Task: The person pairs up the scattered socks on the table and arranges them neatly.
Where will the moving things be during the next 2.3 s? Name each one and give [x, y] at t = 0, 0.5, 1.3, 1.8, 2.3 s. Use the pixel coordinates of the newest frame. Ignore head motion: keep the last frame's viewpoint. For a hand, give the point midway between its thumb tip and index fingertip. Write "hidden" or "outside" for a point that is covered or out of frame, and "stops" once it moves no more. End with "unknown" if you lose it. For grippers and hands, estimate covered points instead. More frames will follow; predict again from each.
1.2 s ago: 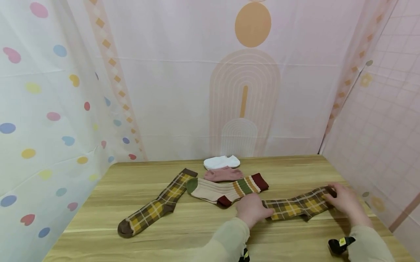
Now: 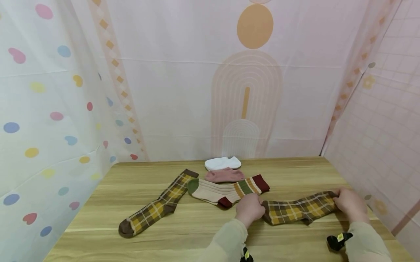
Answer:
brown and yellow plaid sock: [302, 210] [298, 205] [281, 190] [265, 185] [266, 184]
left hand: [249, 207] [247, 198] [228, 180] [211, 172] [210, 171]

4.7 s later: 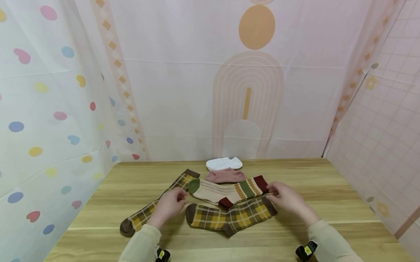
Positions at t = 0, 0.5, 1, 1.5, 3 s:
brown and yellow plaid sock: [156, 207] [156, 207] [156, 207] [162, 205] [151, 198]
left hand: [177, 197] [172, 196] [170, 198] [166, 205] [147, 193]
right hand: [256, 192] [250, 188] [243, 183] [235, 184] [208, 183]

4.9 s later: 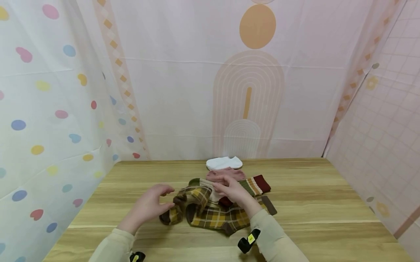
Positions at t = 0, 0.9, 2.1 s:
brown and yellow plaid sock: [184, 199] [194, 213] [184, 204]
left hand: [166, 195] [157, 200] [143, 187]

